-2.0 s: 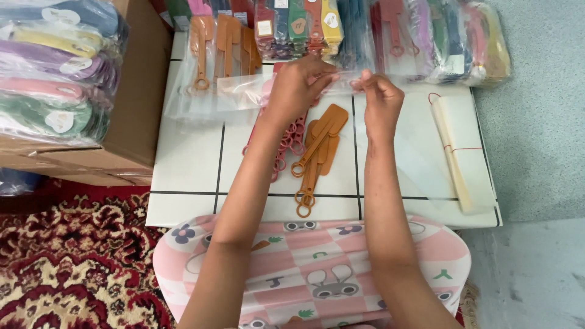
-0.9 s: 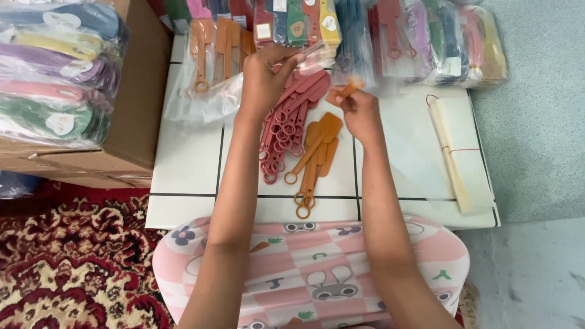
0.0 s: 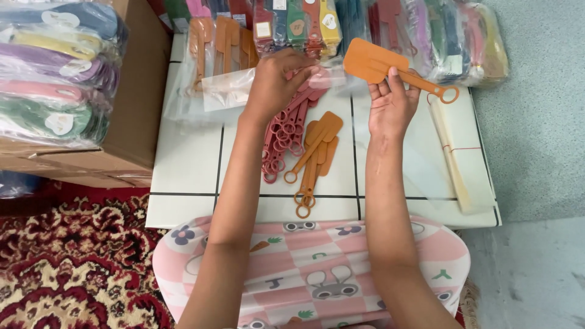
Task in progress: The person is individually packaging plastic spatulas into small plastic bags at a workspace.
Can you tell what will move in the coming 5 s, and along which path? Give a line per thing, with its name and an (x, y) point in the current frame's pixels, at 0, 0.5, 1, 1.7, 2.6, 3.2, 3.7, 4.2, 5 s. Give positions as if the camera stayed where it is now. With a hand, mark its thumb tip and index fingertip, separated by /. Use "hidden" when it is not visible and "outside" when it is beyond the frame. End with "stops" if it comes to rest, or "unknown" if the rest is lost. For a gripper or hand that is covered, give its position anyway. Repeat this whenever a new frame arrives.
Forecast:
orange plastic spatula: (399, 71) (401, 72) (401, 73) (403, 74) (381, 78) (371, 78) (361, 83) (343, 86) (337, 85)
clear plastic bag: (271, 85) (271, 85) (270, 85) (270, 86) (277, 102) (285, 97) (272, 102) (273, 102) (280, 99)
left hand: (319, 69)/(318, 63) (318, 69)/(316, 61) (317, 69)/(316, 63) (316, 68)/(317, 65) (341, 113)/(331, 55) (334, 106)/(331, 72) (332, 107)/(331, 70) (331, 106)/(333, 71) (311, 109)/(304, 86)
right hand: (394, 69)/(403, 68) (395, 71)/(406, 69) (396, 71)/(406, 70) (395, 72)/(406, 73) (372, 76)/(383, 73) (361, 77)/(371, 70) (402, 75)/(423, 73) (389, 73)/(402, 77) (383, 74)/(397, 77)

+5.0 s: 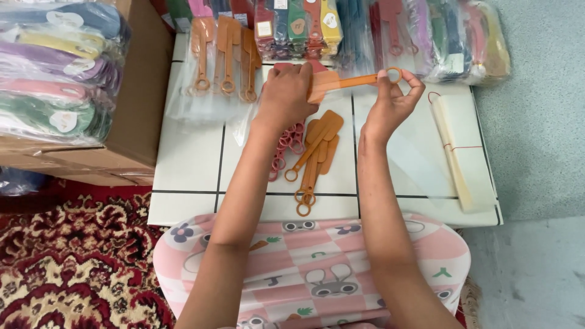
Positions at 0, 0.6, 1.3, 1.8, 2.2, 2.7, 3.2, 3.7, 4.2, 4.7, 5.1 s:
orange plastic spatula: (338, 84) (338, 87) (286, 110) (282, 104) (279, 99) (305, 79) (280, 49) (227, 50) stops
clear plastic bag: (282, 99) (294, 99) (291, 108) (286, 102) (287, 97) (323, 76) (283, 64) (227, 64) (226, 68) stops
clear plastic bag: hidden hidden hidden hidden hidden hidden (409, 157) (403, 150) (401, 145) (371, 126) (382, 122)
left hand: (313, 108)/(306, 85) (322, 109)/(312, 87) (336, 109)/(325, 87) (331, 109)/(327, 87) (327, 105)/(326, 85) (342, 74)/(310, 49) (283, 82)/(294, 59) (229, 82)/(237, 43) (247, 95)/(240, 72) (311, 106)/(310, 98) (354, 102)/(356, 96)
right hand: (385, 73)/(399, 76) (394, 71)/(403, 67) (362, 71)/(346, 84) (340, 77)/(336, 95) (330, 90)/(327, 91) (378, 74)/(398, 63) (314, 117)/(307, 115) (361, 126)/(373, 110) (367, 123)/(377, 111) (374, 108)/(372, 104) (374, 104)/(370, 99)

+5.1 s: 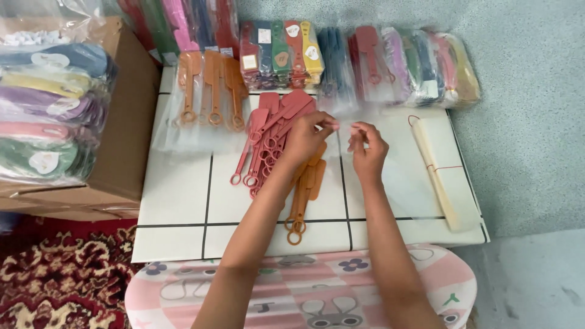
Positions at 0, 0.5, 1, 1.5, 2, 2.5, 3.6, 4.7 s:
orange plastic spatula: (304, 170) (304, 170) (304, 170) (304, 170) (304, 170) (304, 170) (319, 142) (372, 123)
clear plastic bag: (366, 146) (300, 109) (284, 107) (295, 131) (283, 130) (281, 141) (246, 112) (284, 122)
left hand: (338, 128)/(340, 122) (240, 96)/(240, 93) (239, 96)/(240, 93) (269, 117)/(269, 110) (241, 98)/(240, 95) (314, 142)/(313, 124) (290, 112)/(282, 109) (306, 133)/(302, 126)
right hand: (357, 129)/(353, 124) (346, 145)/(357, 138) (355, 144)/(359, 127) (318, 156)/(333, 116) (322, 154)/(321, 142) (325, 139)/(324, 135) (329, 136)/(325, 134) (358, 128)/(374, 114)

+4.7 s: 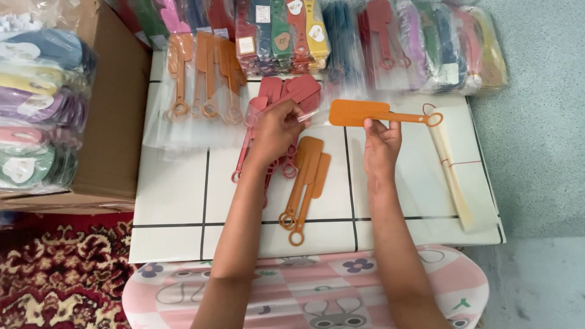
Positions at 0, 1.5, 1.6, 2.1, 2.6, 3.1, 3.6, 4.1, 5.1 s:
orange plastic spatula: (384, 115) (385, 112) (384, 114) (377, 116) (379, 115) (376, 117) (370, 119) (376, 115) (355, 131)
clear plastic bag: (285, 113) (288, 118) (288, 118) (288, 118) (287, 118) (285, 122) (287, 136) (288, 133) (285, 138)
left hand: (309, 125)/(305, 117) (307, 128)/(315, 128) (308, 129)/(315, 128) (308, 131)/(314, 130) (308, 132)/(311, 128) (306, 130)/(308, 125) (312, 131)/(314, 127) (312, 130)/(310, 123) (315, 131)/(317, 126)
right hand: (367, 119)/(386, 103) (369, 118)/(385, 102) (368, 119)/(383, 103) (364, 124)/(377, 106) (362, 123)/(377, 103) (359, 126)/(372, 106) (354, 130)/(366, 109) (358, 124)/(371, 104) (337, 137)/(344, 130)

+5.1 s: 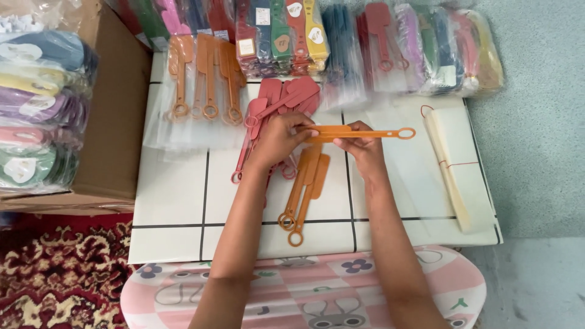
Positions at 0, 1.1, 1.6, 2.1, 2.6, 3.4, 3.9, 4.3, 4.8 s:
orange plastic spatula: (355, 134) (327, 128) (299, 135) (304, 123) (304, 123) (286, 124) (300, 115) (228, 66) (227, 72)
clear plastic bag: (285, 142) (296, 136) (292, 136) (296, 123) (295, 123) (288, 123) (304, 126) (228, 76) (234, 83)
left hand: (315, 134)/(317, 129) (321, 138)/(316, 115) (317, 131)/(322, 112) (295, 116)/(302, 109) (296, 120)/(300, 111) (307, 132)/(305, 104) (307, 119)/(291, 103) (233, 87)/(218, 64) (230, 106)/(217, 76)
right hand: (336, 140)/(343, 134) (371, 119)/(378, 113) (347, 128)/(352, 122) (354, 126)/(360, 119) (363, 127)/(362, 116) (339, 135)/(340, 127) (319, 154)/(310, 149) (328, 141)/(320, 136) (355, 168)/(367, 142)

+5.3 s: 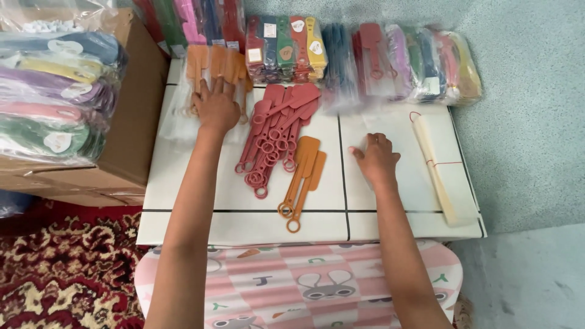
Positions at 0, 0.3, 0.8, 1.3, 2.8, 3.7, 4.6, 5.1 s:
clear plastic bag: (382, 164) (369, 157) (328, 137) (304, 110) (310, 114) (310, 110) (285, 130) (284, 119)
left hand: (233, 103)/(232, 86) (241, 103)/(237, 74) (314, 113)/(313, 104) (282, 105)/(271, 89) (267, 103)/(265, 105) (252, 95)/(252, 100) (325, 134)/(322, 114) (310, 115)/(309, 110)
right hand: (356, 150)/(368, 138) (352, 153)/(358, 143) (339, 133)/(328, 135) (349, 123)/(346, 115) (361, 120)/(359, 122) (369, 117)/(366, 121) (344, 123)/(342, 126) (312, 141)/(330, 115)

